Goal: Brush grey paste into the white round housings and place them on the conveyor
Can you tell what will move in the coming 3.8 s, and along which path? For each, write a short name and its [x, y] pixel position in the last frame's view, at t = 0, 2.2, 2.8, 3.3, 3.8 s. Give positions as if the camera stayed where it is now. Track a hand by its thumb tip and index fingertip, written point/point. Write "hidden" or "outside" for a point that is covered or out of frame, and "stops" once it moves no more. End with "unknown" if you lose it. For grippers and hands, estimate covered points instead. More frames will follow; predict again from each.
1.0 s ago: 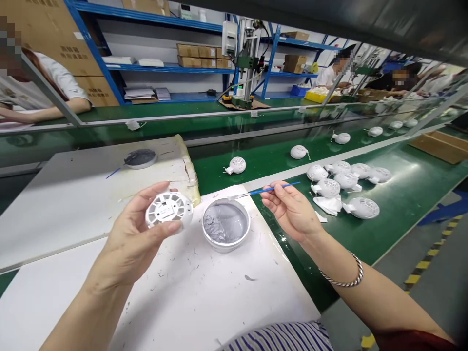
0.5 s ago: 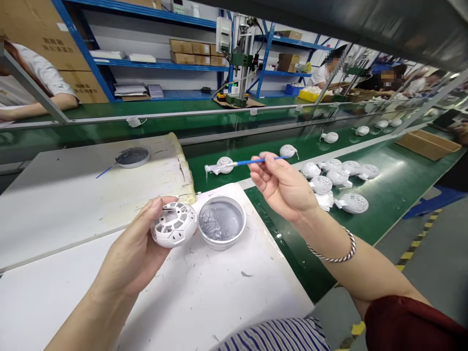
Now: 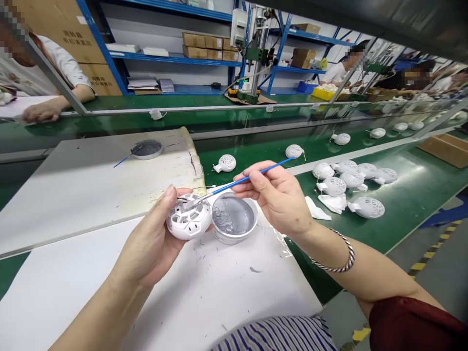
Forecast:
blue-handled brush: [238, 182] [329, 179] [274, 201] [263, 196] [262, 183]
white round housing: [227, 163] [216, 166] [130, 157] [125, 172] [117, 197]
left hand: [176, 186]/[194, 194] [212, 174]/[222, 170] [154, 161]/[121, 145] unknown
right hand: [253, 170]/[249, 175] [341, 176]/[336, 174] [269, 204]/[261, 201] [263, 195]/[258, 195] [278, 176]/[274, 179]

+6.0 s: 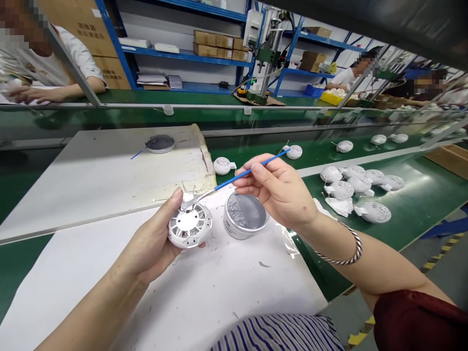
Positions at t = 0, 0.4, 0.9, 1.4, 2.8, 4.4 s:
blue-handled brush: [235, 178] [249, 219] [325, 190] [280, 211] [197, 195] [349, 203]
white round housing: [190, 225] [189, 226] [190, 226] [189, 228] [198, 253] hidden
left hand: [189, 191]/[203, 198] [189, 192]/[205, 197] [191, 192]/[204, 202] [188, 192]/[204, 200] [190, 209]/[211, 207] [202, 162]/[195, 150]
right hand: [253, 160]/[250, 166] [253, 221]/[238, 234] [296, 196]/[282, 195] [269, 217]/[250, 232] [213, 233]/[208, 230] [330, 199]/[327, 183]

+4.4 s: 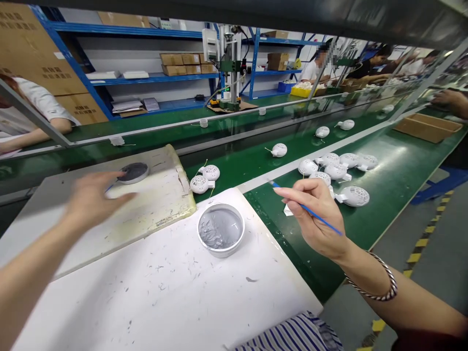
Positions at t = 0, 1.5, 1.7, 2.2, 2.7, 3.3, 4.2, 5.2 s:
blue-handled brush: [303, 207] [251, 213] [252, 212] [246, 204] [245, 186] [213, 206] [268, 214] [201, 251]
white round housing: [200, 183] [161, 231] [160, 233] [154, 242] [161, 240] [170, 246] [169, 261] [165, 263]
left hand: [166, 190]/[160, 178] [171, 233]/[168, 212] [163, 227]/[164, 214] [138, 217]/[158, 212] [149, 217]/[164, 213] [159, 218]/[176, 216] [162, 226]/[187, 232] [168, 262]/[173, 228]
right hand: [290, 204]/[278, 191] [246, 218]/[246, 216] [245, 217]/[246, 216] [247, 197]/[250, 201] [254, 177]/[257, 182] [217, 197]/[220, 199] [234, 211]/[200, 220] [180, 268]/[179, 263]

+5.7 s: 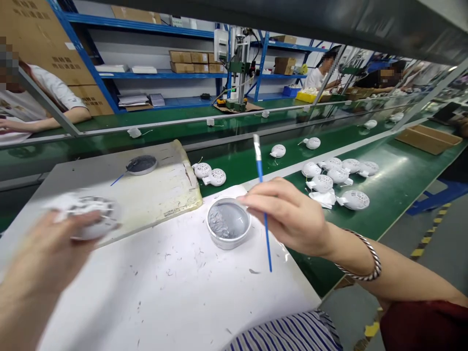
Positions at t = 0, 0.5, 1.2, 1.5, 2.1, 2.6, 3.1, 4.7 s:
blue-handled brush: [263, 202] [302, 204] [296, 193] [271, 200] [255, 208] [252, 198] [251, 177] [232, 198]
white round housing: [203, 171] [203, 171] [184, 158] [169, 196] [157, 206] [158, 208] [164, 213] [182, 227]
right hand: [257, 211]/[237, 205] [294, 202]/[284, 191] [287, 198]/[286, 191] [269, 203]/[262, 200] [248, 214]/[241, 213] [254, 192]/[253, 196] [260, 170]/[262, 173] [228, 199]/[228, 200]

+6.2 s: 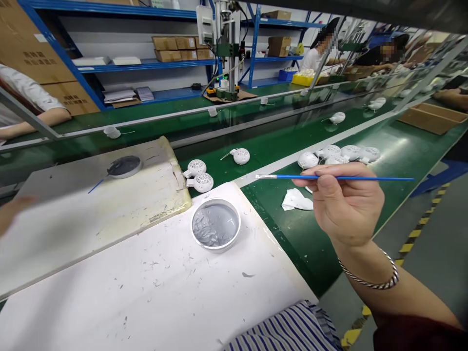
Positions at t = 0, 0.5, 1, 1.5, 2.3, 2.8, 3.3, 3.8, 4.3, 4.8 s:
blue-handled brush: [331, 177] [281, 202] [247, 214] [241, 194] [226, 154] [206, 199] [228, 218] [239, 234] [280, 224] [206, 259]
white round housing: [203, 182] [203, 184] [115, 191] [139, 215] [166, 233] [159, 242] [163, 246] [161, 250] [163, 252] [163, 258]
right hand: [320, 176]/[319, 173] [268, 208]/[266, 203] [238, 221]/[231, 219] [253, 185]/[255, 189] [242, 144]/[242, 148] [207, 197]/[208, 197] [212, 227]/[209, 227] [222, 242]/[211, 247] [241, 220]/[219, 223] [191, 268]/[174, 263]

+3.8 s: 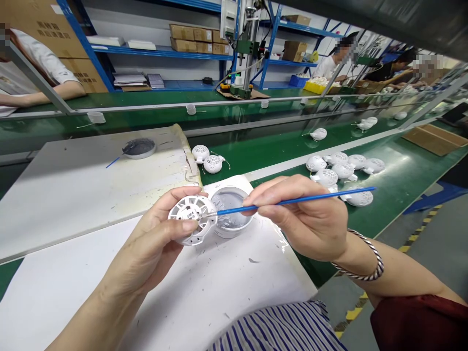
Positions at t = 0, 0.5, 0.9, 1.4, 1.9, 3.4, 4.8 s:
blue-handled brush: [282, 203] [333, 189] [241, 227] [265, 205] [307, 197] [263, 195] [229, 141]
white round housing: [192, 219] [196, 221] [199, 224] [150, 196] hidden hidden hidden
white round housing: [212, 164] [212, 164] [212, 164] [212, 164] [212, 164] [169, 202] [187, 214]
left hand: [198, 217]/[197, 191] [205, 222]/[202, 194] [214, 229]/[204, 194] [143, 198]/[136, 179] [189, 163]/[187, 154] [151, 178]/[166, 179] [178, 190]/[190, 189]
right hand: [261, 211]/[258, 210] [286, 190]/[274, 187] [230, 231]/[210, 229] [258, 210]/[242, 205] [296, 193]/[292, 179] [254, 198]/[247, 203] [242, 130]/[241, 134]

